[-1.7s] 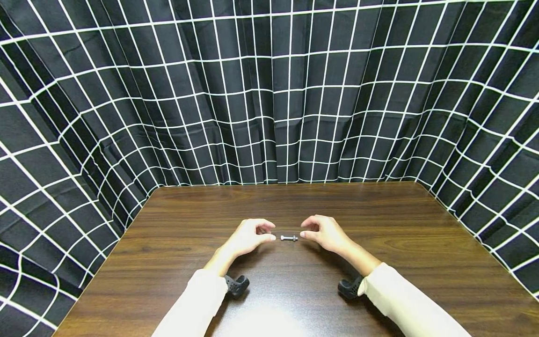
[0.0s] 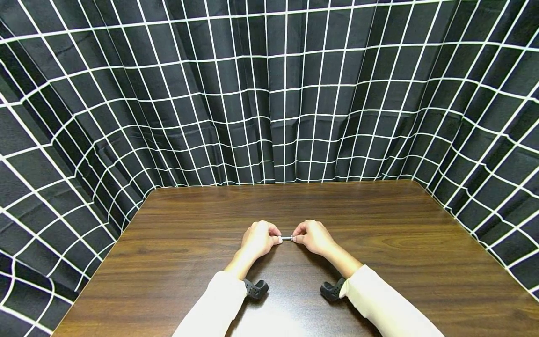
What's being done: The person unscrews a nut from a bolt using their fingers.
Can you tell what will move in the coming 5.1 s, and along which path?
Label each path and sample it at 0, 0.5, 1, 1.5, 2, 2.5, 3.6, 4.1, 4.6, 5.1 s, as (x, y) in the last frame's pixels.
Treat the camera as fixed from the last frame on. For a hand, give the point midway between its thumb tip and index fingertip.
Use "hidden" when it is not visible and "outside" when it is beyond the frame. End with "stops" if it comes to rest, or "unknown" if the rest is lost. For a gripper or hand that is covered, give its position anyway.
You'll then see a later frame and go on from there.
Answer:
silver metal bolt: (286, 239) (284, 234) (282, 227) (281, 220) (282, 215) stops
small silver hex nut: (292, 239) (290, 234) (288, 227) (287, 220) (288, 215) stops
left hand: (286, 239) (284, 235) (282, 227) (280, 220) (281, 215) stops
right hand: (298, 239) (296, 235) (294, 228) (294, 221) (295, 215) (295, 212) (295, 217) stops

